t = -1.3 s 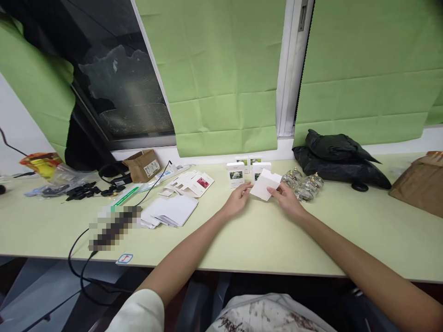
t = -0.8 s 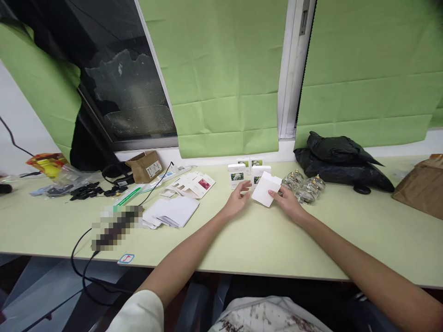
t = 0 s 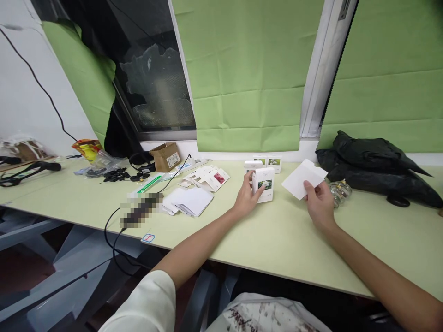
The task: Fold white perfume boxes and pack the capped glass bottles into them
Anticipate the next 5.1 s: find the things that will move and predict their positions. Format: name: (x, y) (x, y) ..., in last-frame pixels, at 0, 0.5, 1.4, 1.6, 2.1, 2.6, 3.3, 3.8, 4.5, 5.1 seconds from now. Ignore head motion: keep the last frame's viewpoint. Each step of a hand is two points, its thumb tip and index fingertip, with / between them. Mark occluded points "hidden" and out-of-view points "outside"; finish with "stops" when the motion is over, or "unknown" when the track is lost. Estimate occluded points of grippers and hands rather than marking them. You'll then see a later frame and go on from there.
white folded cardboard insert: (304, 180) (310, 175) (286, 189) (284, 190) (283, 190) (283, 189) (281, 191) (282, 192) (280, 193) (278, 196)
white perfume box with green picture: (264, 185) (279, 192) (277, 192) (276, 193) (276, 192) (277, 192) (278, 195) (281, 196) (281, 198) (282, 202)
left hand: (265, 187)/(254, 172) (269, 198)/(280, 196) (262, 190)/(265, 192) (260, 191)/(263, 193) (260, 192)/(262, 195) (262, 192)/(264, 191) (264, 194)/(270, 184) (264, 197)/(273, 187) (263, 197)/(275, 189) (267, 200)/(276, 190)
right hand: (305, 181)/(306, 180) (309, 181)/(312, 179) (290, 192)/(286, 188) (291, 194)/(284, 189) (292, 193)/(284, 188) (291, 191)/(283, 189) (291, 193)/(282, 189) (289, 194)/(282, 189) (289, 196)/(285, 193) (285, 197)/(281, 200)

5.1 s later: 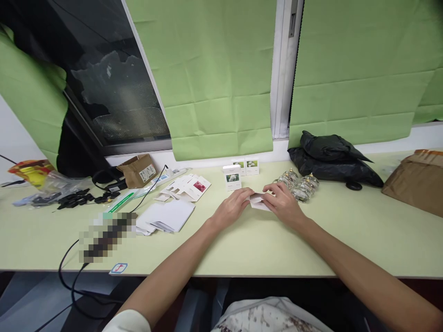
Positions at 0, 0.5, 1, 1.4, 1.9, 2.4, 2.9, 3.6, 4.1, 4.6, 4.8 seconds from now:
white folded cardboard insert: (258, 198) (256, 197) (256, 198) (256, 198) (255, 197) (254, 197) (251, 191) hidden hidden hidden hidden
white perfume box with green picture: (259, 205) (258, 204) (258, 204) (257, 205) (255, 203) (254, 202) (250, 199) (245, 188) (252, 195) stops
left hand: (248, 204)/(255, 192) (248, 204)/(251, 190) (245, 202)/(250, 192) (244, 203)/(248, 192) (247, 201)/(249, 192) (245, 200)/(248, 191) (242, 201)/(245, 187) (247, 194)/(241, 185) (251, 198)/(246, 191) (251, 200)/(248, 191) (251, 200)/(250, 191)
right hand: (264, 198)/(261, 201) (265, 198)/(260, 200) (264, 200)/(258, 202) (263, 200)/(257, 201) (261, 200)/(256, 194) (261, 201)/(253, 196) (258, 208)/(249, 200) (261, 198)/(266, 178) (261, 199)/(263, 183) (262, 198)/(259, 189) (262, 198)/(261, 192)

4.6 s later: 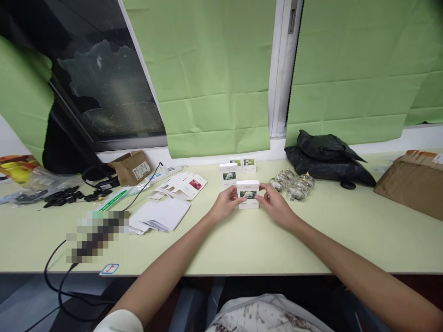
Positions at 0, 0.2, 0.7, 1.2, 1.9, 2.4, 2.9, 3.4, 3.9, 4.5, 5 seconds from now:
left hand: (247, 198)/(244, 189) (247, 198)/(247, 189) (244, 195)/(242, 189) (242, 192)/(243, 189) (241, 192)/(243, 187) (241, 192)/(242, 188) (240, 192)/(243, 186) (246, 201)/(244, 194) (239, 199)/(239, 191) stops
right hand: (258, 196)/(255, 188) (258, 197)/(258, 191) (260, 195)/(257, 189) (261, 194)/(258, 188) (261, 194)/(258, 186) (261, 193)/(256, 186) (262, 192)/(257, 184) (263, 192)/(258, 183) (262, 198)/(256, 197) (260, 198)/(255, 192) (259, 197)/(261, 181)

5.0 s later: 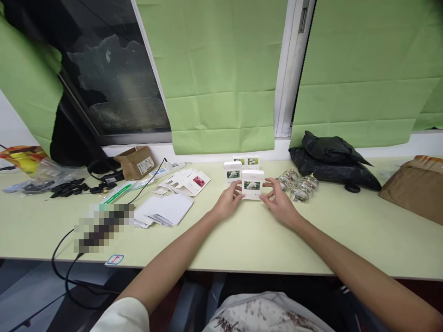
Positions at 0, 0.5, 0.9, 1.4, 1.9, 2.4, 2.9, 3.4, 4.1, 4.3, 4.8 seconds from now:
white perfume box with green picture: (252, 185) (255, 188) (255, 191) (256, 191) (255, 192) (256, 192) (256, 195) (256, 189) (257, 184) stops
left hand: (244, 195)/(244, 183) (247, 199)/(247, 187) (253, 204)/(246, 186) (252, 204)/(244, 187) (251, 203)/(246, 194) (252, 204)/(246, 196) (252, 202)/(247, 195) (242, 194)/(246, 183) (242, 192)/(246, 187) (243, 193)/(250, 185) (244, 192)/(252, 183)
right hand: (263, 197)/(266, 181) (261, 194)/(267, 202) (260, 197)/(267, 204) (260, 199)/(267, 205) (261, 197)/(266, 204) (264, 193)/(267, 175) (263, 195)/(260, 193) (264, 190)/(260, 189) (265, 187)/(261, 183) (267, 186)/(264, 180) (266, 184)/(264, 178)

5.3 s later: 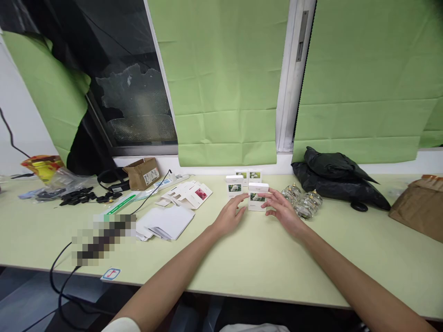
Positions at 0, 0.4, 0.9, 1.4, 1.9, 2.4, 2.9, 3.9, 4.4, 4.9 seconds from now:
left hand: (245, 208)/(250, 195) (248, 214)/(251, 201) (249, 215)/(251, 201) (250, 216)/(251, 206) (250, 217)/(252, 206) (246, 212)/(248, 208) (239, 203)/(235, 207) (223, 191)/(223, 195) (223, 192)/(220, 190) (226, 195)/(224, 190)
right hand: (268, 199)/(265, 190) (265, 201)/(266, 195) (263, 204)/(263, 199) (262, 204)/(263, 200) (263, 205)/(263, 200) (263, 207)/(265, 204) (261, 212)/(267, 213) (267, 208)/(265, 207) stops

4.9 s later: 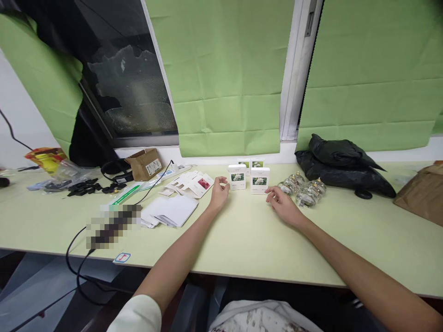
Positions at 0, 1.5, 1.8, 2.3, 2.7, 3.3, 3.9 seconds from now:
round glass perfume bottle: (285, 188) (285, 189) (284, 191) (279, 186) (259, 204) (255, 207) (255, 205)
left hand: (228, 185)/(226, 180) (233, 189)/(234, 190) (233, 189)/(235, 190) (241, 191)/(243, 191) (260, 212)/(256, 197) (263, 212)/(258, 209) (260, 210)/(253, 210)
right hand: (268, 198)/(265, 194) (288, 187)/(282, 182) (289, 186)/(284, 184) (284, 185)/(277, 180) (267, 199)/(258, 198) (262, 202)/(255, 193) (281, 197)/(280, 187)

